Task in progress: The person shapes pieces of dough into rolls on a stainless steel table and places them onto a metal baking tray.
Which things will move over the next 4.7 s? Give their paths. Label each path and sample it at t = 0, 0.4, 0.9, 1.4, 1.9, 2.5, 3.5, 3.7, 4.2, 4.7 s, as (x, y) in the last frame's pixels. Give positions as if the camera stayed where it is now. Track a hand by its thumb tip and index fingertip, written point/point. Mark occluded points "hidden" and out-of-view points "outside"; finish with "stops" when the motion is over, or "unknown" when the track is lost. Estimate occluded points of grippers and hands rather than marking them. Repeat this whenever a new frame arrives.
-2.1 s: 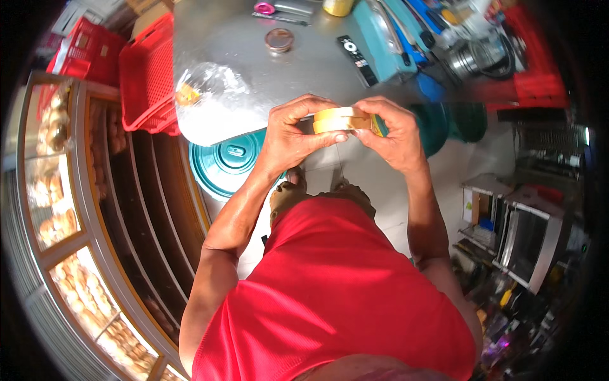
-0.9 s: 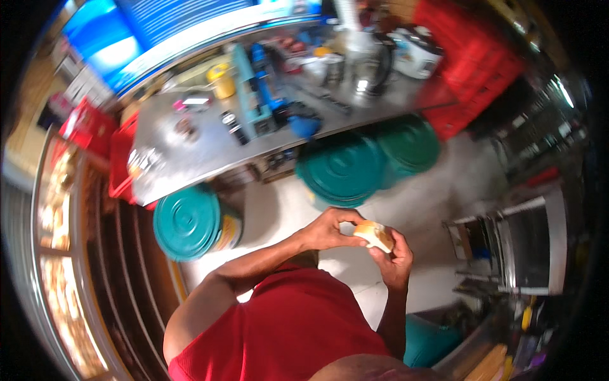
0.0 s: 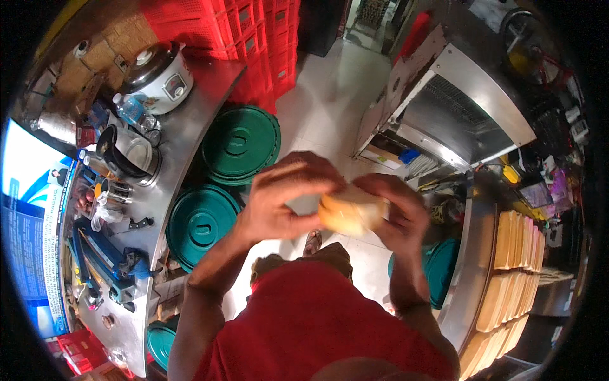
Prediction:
white bread sandwich: (352, 211) (436, 96) outside outside outside outside outside outside outside outside
left hand: (332, 219)/(337, 193) (398, 116)/(406, 89) outside outside outside outside outside outside outside outside
right hand: (363, 220)/(365, 186) (446, 117)/(449, 79) outside outside outside outside outside outside outside outside

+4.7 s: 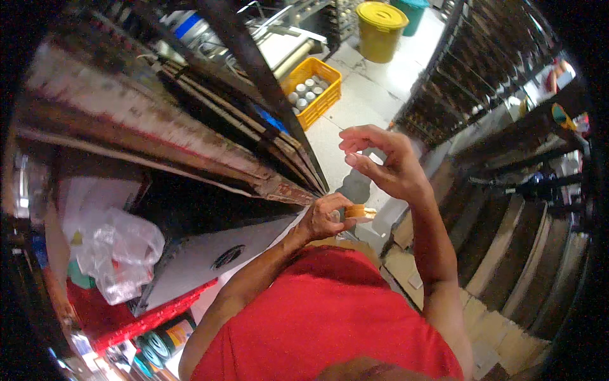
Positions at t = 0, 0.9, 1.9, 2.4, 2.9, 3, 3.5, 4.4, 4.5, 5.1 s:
white bread sandwich: (359, 212) (364, 142) (364, 29) (369, 16) (383, 3) outside outside outside outside outside
left hand: (354, 224)/(352, 207) (365, 146)/(360, 142) (362, 34)/(359, 28) (370, 18)/(366, 15) (383, 5)/(380, 2) outside outside outside outside outside
right hand: (347, 159)/(342, 138) (364, 95)/(362, 92) (381, 71)/(384, 74) (394, 59)/(398, 62) (401, 45)/(405, 49) (407, 45)/(411, 49) (411, 27)/(415, 33) (422, 22)/(424, 26) (425, 22)/(427, 27) (434, 14)/(436, 19)

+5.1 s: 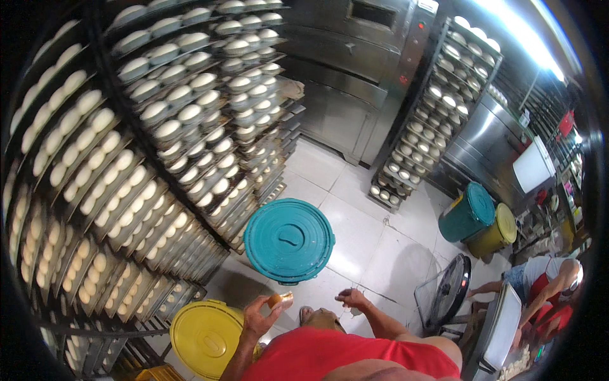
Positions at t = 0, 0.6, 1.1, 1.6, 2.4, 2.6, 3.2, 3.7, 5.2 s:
white bread sandwich: (280, 300) (345, 245) (365, 214) (401, 181) (396, 139) (400, 140) (420, 149) (427, 148) (402, 129)
left hand: (282, 309)/(273, 300) (341, 255)/(340, 248) (365, 223)/(362, 215) (402, 184)/(397, 181) (393, 141)/(393, 139) (397, 141)/(396, 141) (413, 149)/(414, 145) (409, 140)/(410, 135) (400, 127)/(400, 122)
right hand: (334, 298)/(339, 297) (350, 256)/(347, 245) (369, 222)/(366, 216) (405, 187)/(401, 183) (396, 142)/(396, 141) (400, 143)/(401, 142) (418, 152)/(419, 150) (426, 149)/(426, 149) (403, 137)/(403, 135)

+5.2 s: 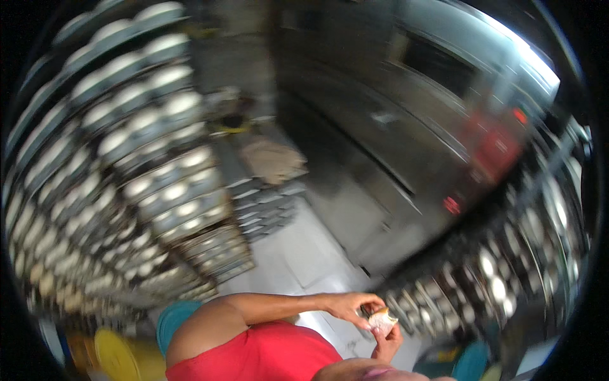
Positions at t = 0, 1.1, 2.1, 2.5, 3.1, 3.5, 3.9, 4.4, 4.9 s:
white bread sandwich: (383, 320) (331, 306) (352, 309) outside outside outside outside outside hidden
left hand: (369, 329)/(387, 307) (329, 323)/(324, 308) (344, 314)/(350, 305) outside outside outside outside unknown
right hand: (377, 328)/(384, 320) (334, 314)/(332, 301) (351, 321)/(358, 310) outside outside outside outside unknown

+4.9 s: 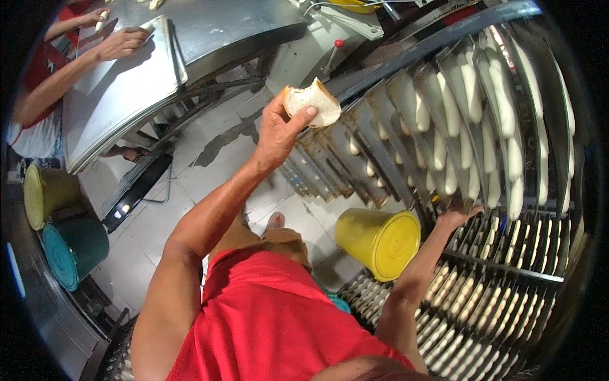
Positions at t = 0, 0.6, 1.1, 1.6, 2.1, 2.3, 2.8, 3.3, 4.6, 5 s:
white bread sandwich: (313, 103) (400, 32) (388, 15) (395, 6) outside (393, 1) (369, 7) (406, 87) (467, 34) outside
tall metal rack with trays of dough rolls: (428, 133) (446, 125) (456, 114) (444, 98) (430, 83) (425, 80) (413, 91) (423, 87) outside outside
left hand: (316, 116)/(314, 102) (398, 31)/(397, 30) (387, 15)/(387, 15) (389, 3)/(387, 9) outside/(390, 7) (392, 0)/(396, 6) (369, 9)/(364, 7) (398, 102)/(400, 81) (454, 69)/(464, 14) outside
right hand: (480, 207)/(474, 193) (470, 189)/(461, 177) (469, 167)/(464, 158) (460, 152)/(455, 145) (462, 137)/(458, 132) (467, 135)/(459, 128) (461, 131)/(463, 127) (471, 133)/(469, 130) (488, 67)/(488, 53) outside

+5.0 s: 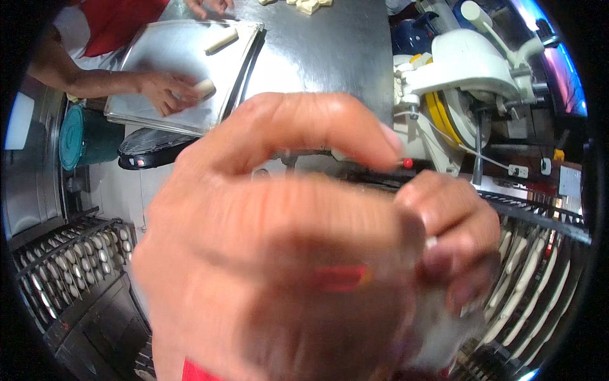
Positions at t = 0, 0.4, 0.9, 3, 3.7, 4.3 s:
white bread sandwich: (440, 329) (373, 45) hidden (371, 44) stops
small clump of dough pieces: hidden hidden outside (376, 49) (367, 44) (367, 44)
left hand: (419, 275)/(516, 196) (298, 182)/(288, 158) (286, 232)/(293, 235) (328, 36)/(307, 8) (277, 83)/(260, 71) (281, 81)/(264, 61)
right hand: (463, 323)/(470, 303) (373, 43)/(375, 45) (306, 11)/outside (358, 85)/(360, 81) (335, 69)/(342, 53) (304, 71)/(303, 57)

